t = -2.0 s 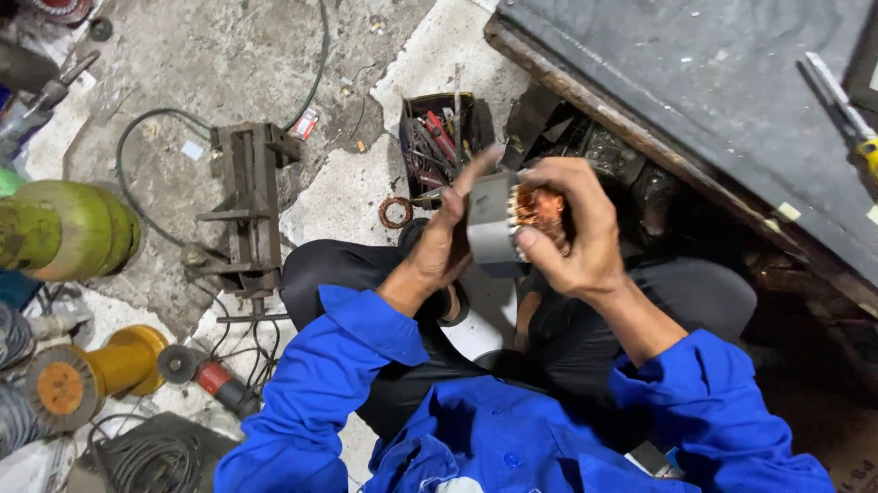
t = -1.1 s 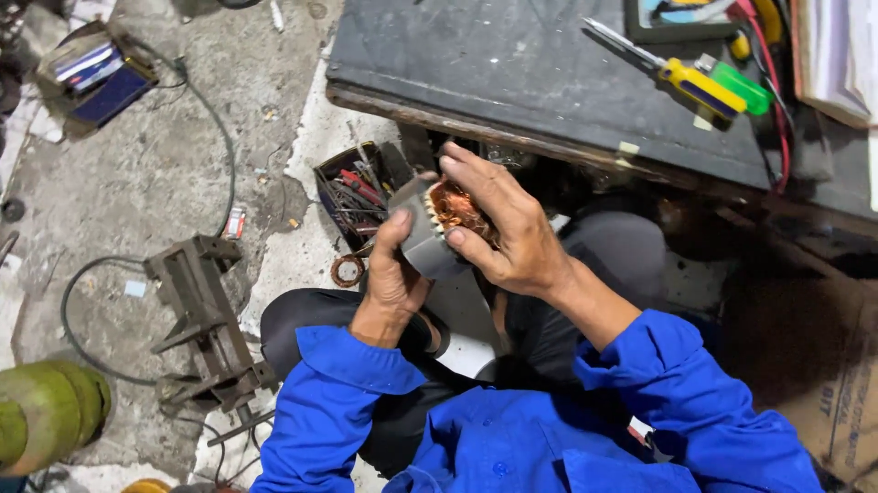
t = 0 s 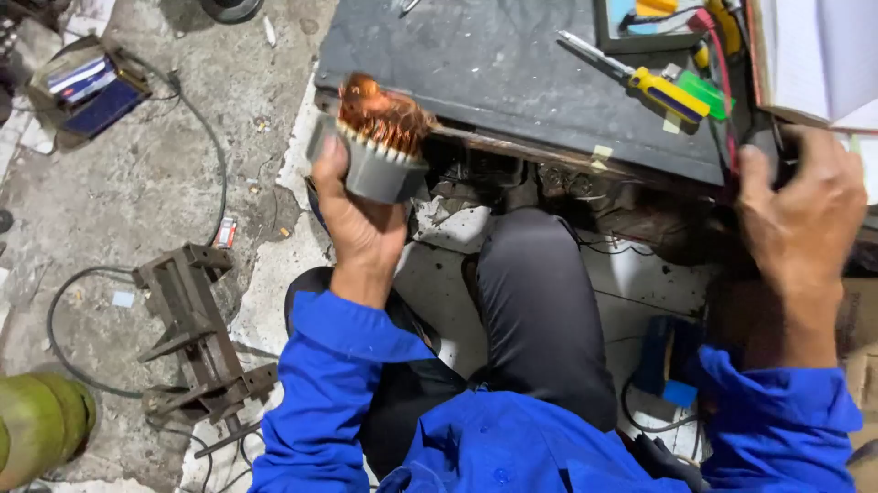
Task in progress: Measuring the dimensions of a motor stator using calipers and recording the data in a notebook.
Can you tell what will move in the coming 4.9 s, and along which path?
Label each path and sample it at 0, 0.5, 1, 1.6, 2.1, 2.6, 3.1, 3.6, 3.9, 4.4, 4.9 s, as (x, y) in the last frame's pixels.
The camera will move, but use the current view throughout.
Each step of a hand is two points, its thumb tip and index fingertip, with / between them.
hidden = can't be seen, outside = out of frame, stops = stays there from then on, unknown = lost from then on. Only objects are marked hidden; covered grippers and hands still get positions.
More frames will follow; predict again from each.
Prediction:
motor stator with copper windings: (373, 142) (476, 31) (473, 54) (427, 19) (401, 33) (391, 41) (393, 55) (420, 53) (427, 64) stops
yellow-handled long-nose pliers: (719, 30) (719, 30) (719, 30) (719, 30) (719, 30) outside outside (687, 4) (608, 40) (493, 132) (484, 98)
left hand: (342, 142)/(342, 103) (495, 49)/outside (455, 26)/outside (380, 0)/outside (341, 31)/outside (405, 74)/outside (437, 100)/(338, 8) (448, 86)/(366, 10) (471, 114)/(370, 20) (449, 101)/(429, 62) (449, 95)/(426, 53)
right hand: (756, 151)/(781, 140) (771, 176)/(790, 142) (765, 179)/(814, 145) (732, 85)/(744, 76) (731, 50)/(750, 62) (710, 40)/(725, 41) outside/(761, 9) unknown

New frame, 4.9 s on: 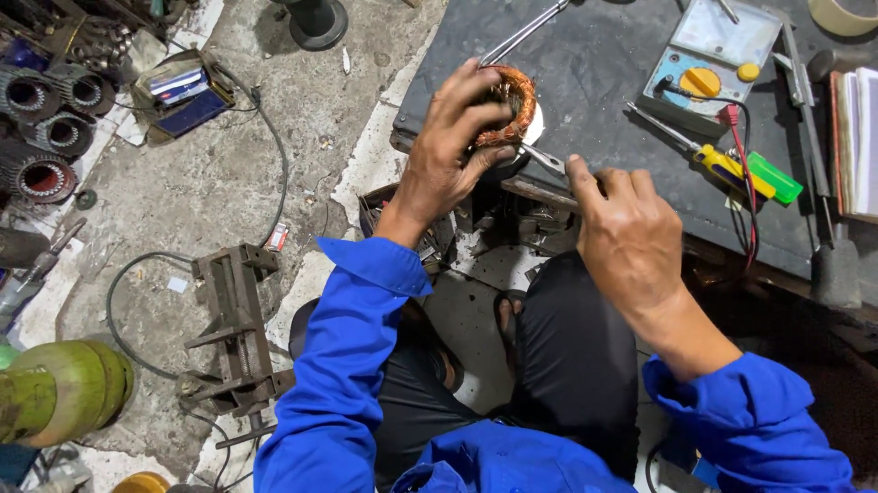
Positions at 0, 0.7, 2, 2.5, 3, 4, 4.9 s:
motor stator with copper windings: (502, 116) (497, 119) (498, 116) (500, 116) (512, 95) (552, 287) (531, 257)
yellow-handled long-nose pliers: (560, 167) (557, 174) (560, 168) (635, 156) (605, 137) (626, 166) (626, 166)
left hand: (516, 150)/(501, 112) (528, 168)/(441, 78) (533, 160)/(447, 92) (530, 156)/(473, 85) (530, 109)/(505, 112) (550, 349)/(540, 235) (538, 293)/(502, 214)
right hand: (610, 204)/(576, 161) (588, 194)/(564, 164) (592, 198)/(588, 179) (629, 181)/(658, 172) (552, 178)/(625, 106) (533, 356)/(567, 242) (521, 332)/(569, 192)

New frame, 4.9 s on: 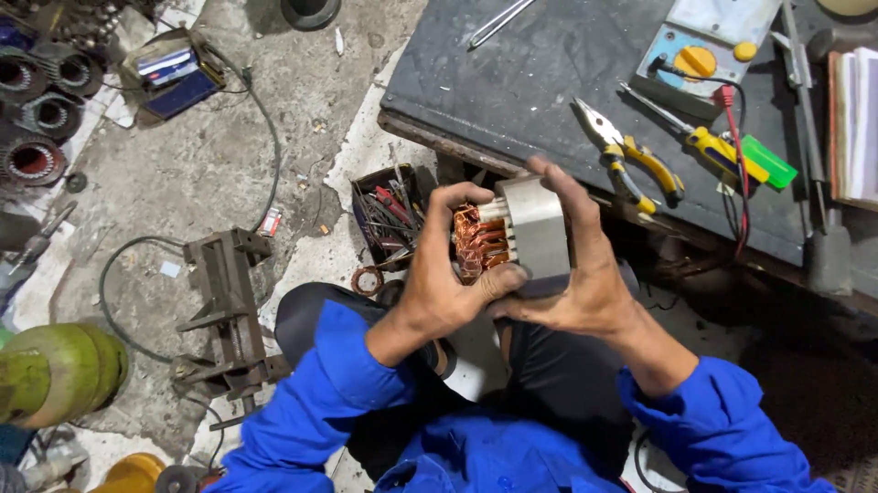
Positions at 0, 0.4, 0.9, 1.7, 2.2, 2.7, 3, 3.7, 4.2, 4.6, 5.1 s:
motor stator with copper windings: (512, 240) (472, 207) (313, 226) (182, 302) (210, 291) (271, 305) (315, 295) (324, 299) (344, 285) (353, 279) (430, 223)
steel hammer with metal handle: hidden hidden (531, 266) (531, 266) (536, 250) (546, 219) (447, 286) (575, 247) (566, 299) (493, 302) (573, 255)
left hand: (517, 276)/(483, 196) (448, 267)/(459, 122) (282, 268)/(285, 188) (197, 355)/(194, 310) (208, 348)/(163, 257) (262, 367)/(214, 246) (310, 342)/(280, 241) (329, 329)/(297, 245) (346, 328)/(314, 232) (320, 314)/(329, 235) (413, 279)/(386, 198)
right hand: (501, 316)/(550, 173) (482, 268)/(453, 137) (406, 224)/(408, 176) (552, 301)/(545, 286) (529, 271)/(535, 261) (550, 254)/(546, 239) (477, 323)/(467, 283) (571, 293)/(588, 297) (457, 345)/(445, 319) (461, 321)/(489, 302) (511, 239)/(511, 226)

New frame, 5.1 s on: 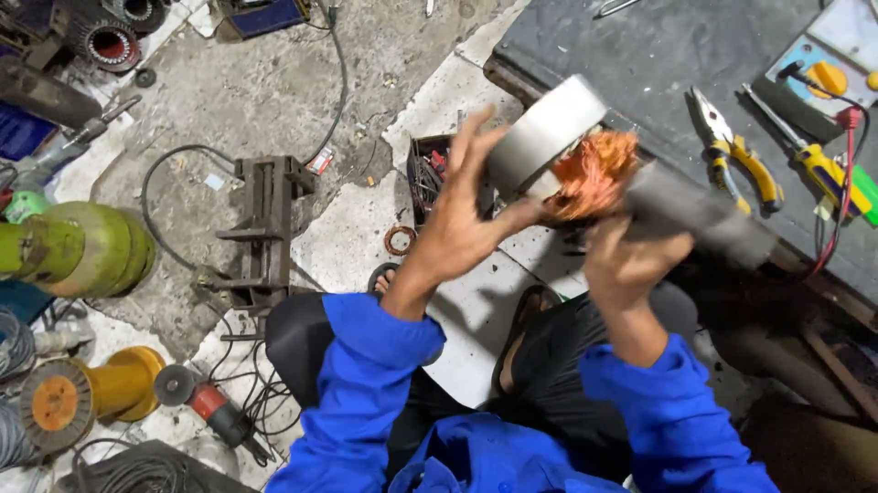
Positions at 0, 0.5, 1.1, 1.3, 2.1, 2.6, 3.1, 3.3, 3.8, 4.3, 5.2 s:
motor stator with copper windings: (560, 151) (623, 44) (633, 37) (637, 45) (639, 44) (646, 36) (643, 39) (642, 40) (639, 42) (643, 46) (650, 49)
yellow-handled long-nose pliers: (727, 148) (727, 148) hidden hidden (763, 188) (637, 182) (619, 157) (614, 157) (614, 153) (612, 156) (622, 175)
steel hammer with metal handle: (682, 222) (763, 49) (729, 39) (713, 41) (725, 74) stops
left hand: (534, 197)/(514, 122) (619, 41)/(593, 26) (612, 59)/(589, 32) (615, 63)/(597, 49) (632, 66)/(614, 55) (641, 37)/(629, 35) (635, 46)/(623, 48) (636, 51)/(621, 54) (636, 64)/(616, 63) (654, 88)/(615, 73) (665, 66)/outside
right hand: (611, 200)/(612, 189) (698, 64)/(712, 50) (739, 70)/(748, 42) (717, 79)/(725, 80) (755, 193)/(807, 160) (620, 197)/(609, 205) (607, 172)/(611, 181) (604, 170)/(610, 170) (604, 171)/(619, 180) (583, 158)/(579, 161) (600, 183)/(613, 146)

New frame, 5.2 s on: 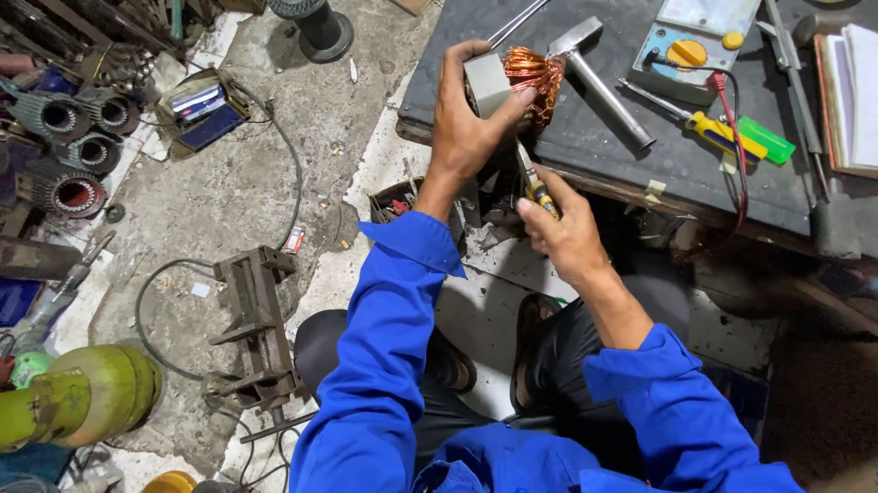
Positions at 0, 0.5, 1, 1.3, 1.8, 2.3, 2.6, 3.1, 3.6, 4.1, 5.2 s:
motor stator with copper windings: (510, 88) (505, 79) (504, 82) (504, 84) (508, 88) (492, 85) (489, 81) (490, 80) (504, 86) stops
yellow-handled long-nose pliers: (536, 190) (529, 176) (542, 191) (536, 186) (527, 181) (521, 178) (516, 179) (530, 181) (539, 177) (522, 184) (534, 180)
left hand: (526, 99)/(487, 51) (530, 81)/(471, 54) (518, 82)/(481, 48) (519, 86)/(483, 50) (522, 95)/(484, 51) (498, 99)/(468, 48) (492, 98)/(464, 47) (489, 83)/(464, 47) (513, 96)/(477, 52) stops
right hand: (518, 205)/(523, 166) (506, 190)/(520, 154) (534, 214)/(530, 201) (538, 206)/(531, 198) (523, 197)/(530, 189) (513, 188)/(501, 185) (513, 189)/(498, 183) (527, 201)/(522, 179) (537, 202)/(548, 193) (511, 191)/(502, 195) (531, 198)/(544, 197)

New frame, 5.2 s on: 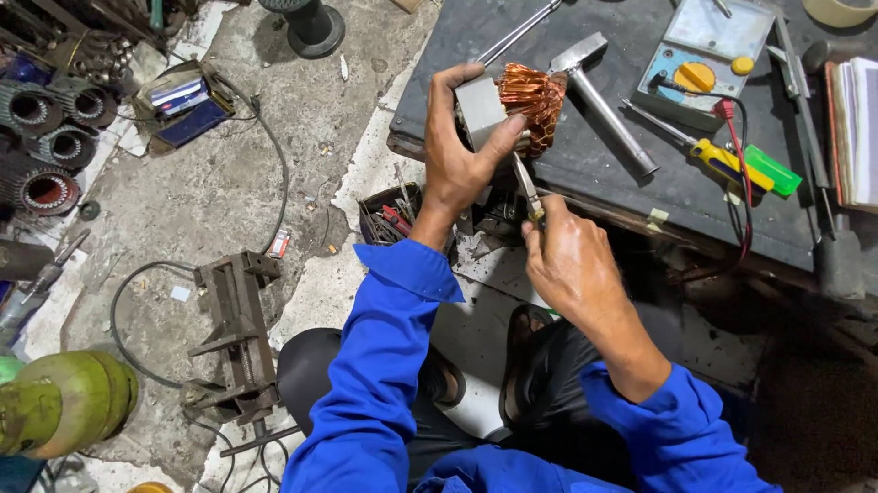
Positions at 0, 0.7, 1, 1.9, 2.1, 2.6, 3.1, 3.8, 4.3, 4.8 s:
motor stator with copper windings: (506, 111) (507, 110) (502, 108) (508, 115) (508, 117) (508, 117) (504, 121) (498, 130) (505, 125) (507, 126)
yellow-handled long-nose pliers: (534, 205) (524, 198) (516, 199) (566, 234) (570, 220) (556, 202) (547, 213) (526, 199) (520, 215) (512, 222)
left hand: (514, 120)/(476, 72) (513, 120)/(478, 71) (505, 119)/(473, 69) (513, 123)/(482, 72) (512, 124)/(482, 74) (506, 129)/(480, 79) (504, 138)/(475, 83) (516, 152)/(465, 91) (511, 144)/(477, 87) (511, 142)/(479, 85)
right hand: (530, 224)/(543, 222) (508, 204)/(500, 211) (518, 199)/(499, 209) (544, 250)/(548, 235) (550, 228)/(557, 217) (557, 228)/(576, 221) (552, 245)/(563, 238) (514, 228)/(533, 232) (504, 224)/(504, 228) (518, 223)/(502, 228)

